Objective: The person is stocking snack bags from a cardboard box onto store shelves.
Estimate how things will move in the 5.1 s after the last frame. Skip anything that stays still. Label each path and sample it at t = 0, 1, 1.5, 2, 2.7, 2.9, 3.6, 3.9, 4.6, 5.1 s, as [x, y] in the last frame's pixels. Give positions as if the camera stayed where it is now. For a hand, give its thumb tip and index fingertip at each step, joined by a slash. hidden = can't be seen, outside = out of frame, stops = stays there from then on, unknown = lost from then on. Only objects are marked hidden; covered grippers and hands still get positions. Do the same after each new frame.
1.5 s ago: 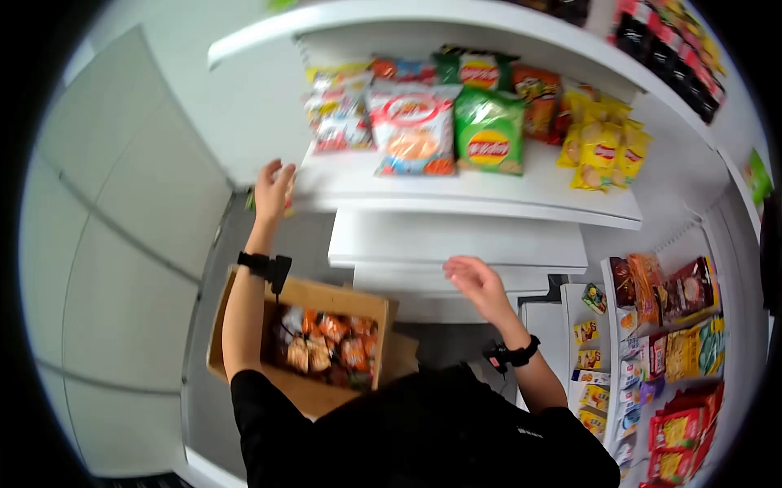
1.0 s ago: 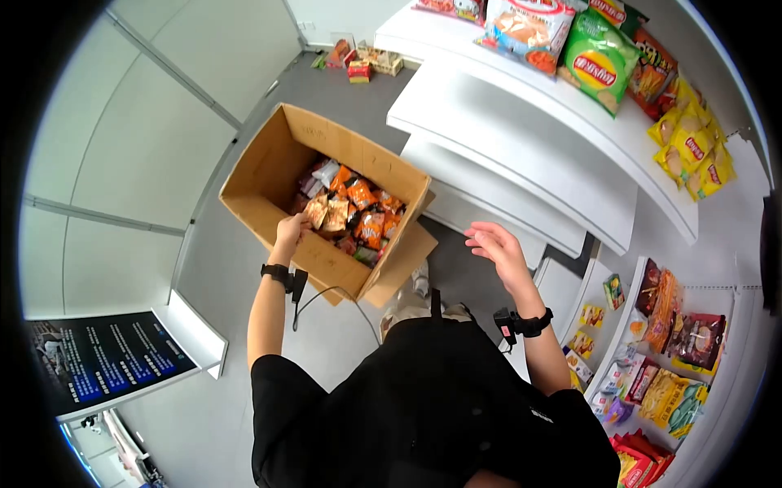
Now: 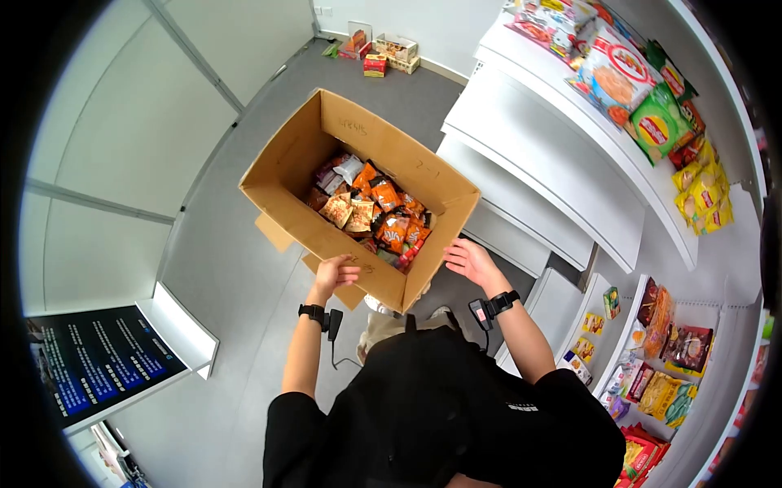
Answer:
orange snack bag: hidden hidden [395, 220] [393, 188] [450, 227] [486, 255] [568, 363] [570, 366] [562, 337] [570, 297]
left hand: [342, 254]/[351, 255] [387, 200]/[388, 208] [392, 203]/[394, 206] [384, 195]/[389, 198] [428, 239]/[435, 242] [464, 266]/[470, 269] [550, 375]/[554, 368] [554, 382]/[551, 375] [546, 359]/[547, 354] [553, 325]/[554, 320]
right hand: [458, 239]/[452, 243] [421, 156]/[439, 159] [422, 152]/[438, 160] [425, 150]/[436, 158] [467, 258]/[459, 257] [494, 291]/[486, 286] [559, 388]/[557, 382] [562, 391]/[561, 386] [561, 370]/[559, 360] [567, 335]/[571, 319]

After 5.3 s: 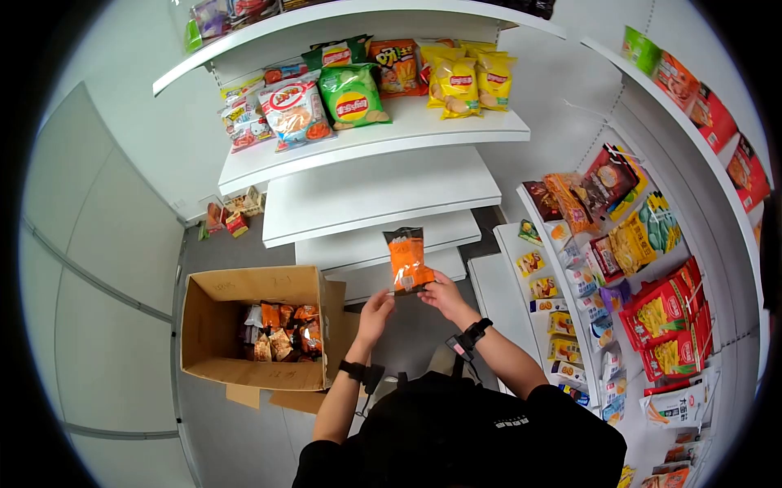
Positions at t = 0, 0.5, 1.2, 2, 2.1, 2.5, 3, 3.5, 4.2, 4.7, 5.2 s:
orange snack bag: [408, 260] [389, 198] [380, 193] stops
orange snack bag: hidden hidden hidden hidden hidden [310, 338] [310, 338] [307, 337] [294, 322] [269, 316] [308, 328]
left hand: [392, 301]/[391, 292] [324, 293]/[322, 288] [329, 279]/[328, 277] [309, 312]/[309, 308] [305, 322]/[305, 318] [294, 361]/[295, 358] [282, 348]/[288, 353] [310, 320]/[301, 323] [292, 313]/[291, 311] [245, 319]/[246, 321] [270, 320]/[272, 319]
right hand: [428, 287]/[424, 272] [403, 216]/[400, 203] [391, 202]/[389, 194] [396, 204]/[397, 207] [392, 214]/[392, 217] [333, 270]/[334, 274] [282, 260]/[301, 251] [276, 278]/[295, 265] [277, 276]/[297, 265] [279, 300]/[286, 271] [325, 322]/[323, 315]

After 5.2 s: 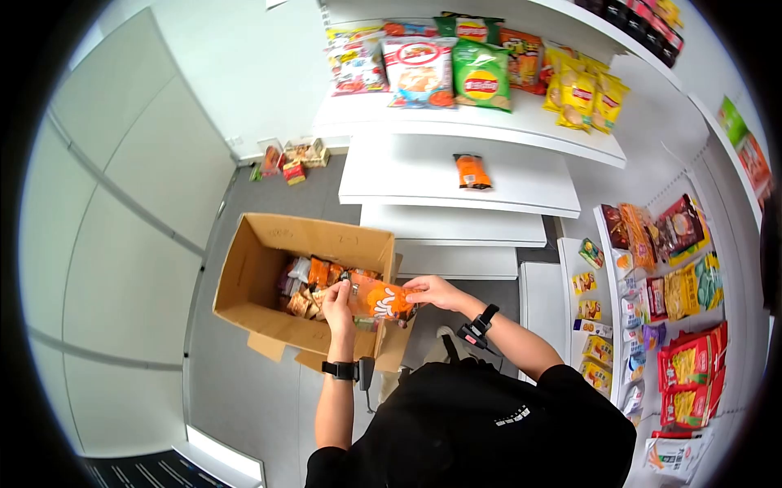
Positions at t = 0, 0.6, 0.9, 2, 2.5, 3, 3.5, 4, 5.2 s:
orange snack bag: [381, 299] [501, 210] [513, 177] [499, 177] stops
orange snack bag: hidden hidden hidden hidden [370, 298] [370, 298] [370, 298] [370, 293] [335, 294]
left hand: [345, 283]/[347, 282] [436, 224]/[434, 225] [434, 225]/[439, 223] [381, 273]/[387, 270] [297, 322]/[302, 319] [302, 321]/[305, 320] [334, 289]/[341, 297] [368, 293]/[367, 293] [305, 301]/[309, 306]
right hand: [409, 298]/[404, 289] [523, 225]/[517, 223] [524, 191]/[521, 192] [510, 191]/[508, 196] [464, 212]/[463, 215] [344, 251]/[362, 241] [359, 241]/[365, 246] [371, 244]/[378, 244] [349, 266]/[354, 262]

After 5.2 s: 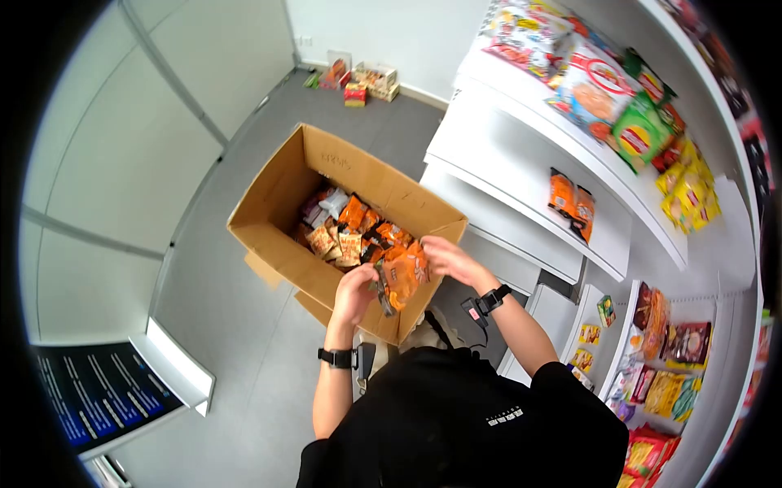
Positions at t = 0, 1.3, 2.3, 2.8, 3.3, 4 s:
orange snack bag: [403, 274] [611, 248] [599, 228] stops
left hand: [367, 273]/[371, 281] [466, 318]/[467, 313] [531, 303]/[532, 300] [447, 308]/[450, 305] [352, 313]/[357, 310] [346, 245]/[347, 246]
right hand: [428, 248]/[427, 239] [612, 267]/[606, 265] [605, 244]/[597, 248] [608, 248]/[603, 253] [504, 240]/[500, 240] [413, 203]/[433, 185]

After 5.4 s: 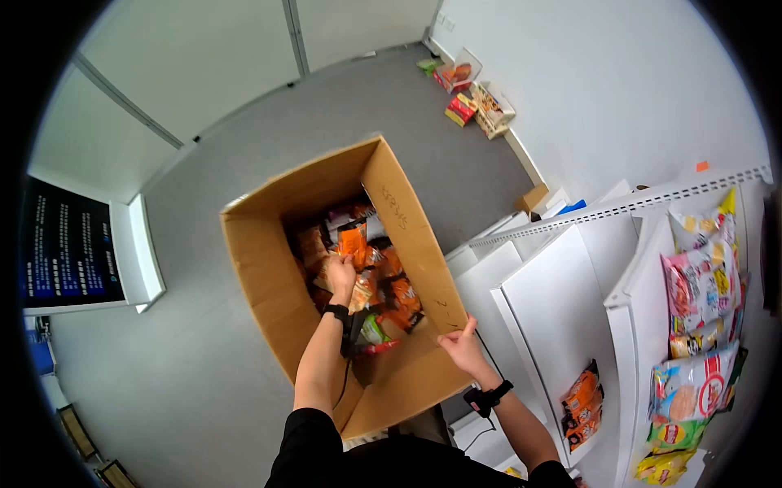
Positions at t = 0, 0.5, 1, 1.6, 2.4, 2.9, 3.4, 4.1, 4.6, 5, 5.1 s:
orange snack bag: [352, 245] [343, 350] outside outside [589, 459] [585, 440] [584, 439] [588, 434] stops
left hand: [349, 256]/[348, 258] [328, 371]/[338, 368] outside/[385, 487] outside outside/[540, 482] outside/[536, 479] outside/[539, 476] outside/[508, 474] [395, 472]/[396, 451] [318, 444]/[320, 425] [313, 442]/[316, 422]
right hand: [442, 338]/[468, 314] [418, 372]/[418, 358] outside outside [585, 470]/[586, 465] [585, 448]/[586, 446] [583, 449]/[584, 445] [585, 452]/[584, 445] [553, 453]/[549, 449] [465, 421]/[460, 409] [461, 413]/[462, 396]

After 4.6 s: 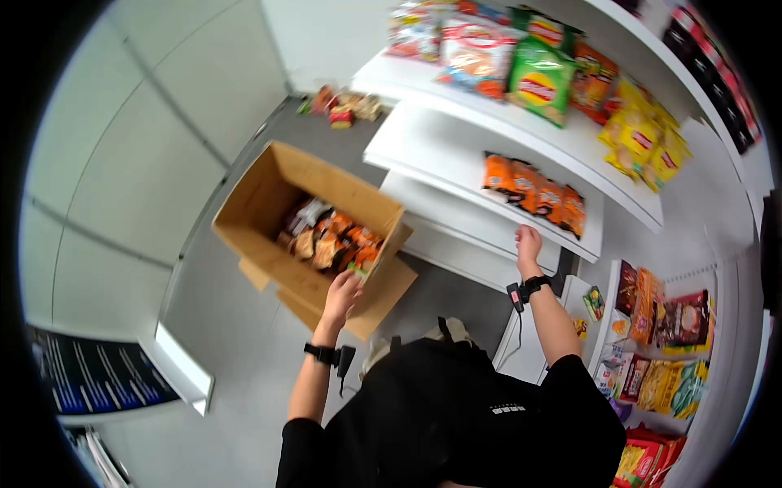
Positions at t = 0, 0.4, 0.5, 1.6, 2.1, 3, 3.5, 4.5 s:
orange snack bag: hidden [336, 257] [336, 257] [337, 243] [334, 241] [348, 256] [428, 266] [593, 234]
left hand: [355, 278]/[355, 271] [299, 295]/[302, 291] [296, 294]/[299, 290] [339, 236]/[343, 241] [338, 246]/[341, 243] [315, 250]/[324, 248] [402, 245]/[404, 253] [487, 233]/[487, 237]
right hand: [523, 225]/[519, 227] [386, 221]/[387, 223] [380, 218]/[384, 218] [357, 198]/[374, 192] [357, 199]/[372, 191] [371, 260]/[368, 245] [455, 274]/[452, 267] [606, 239]/[604, 240]

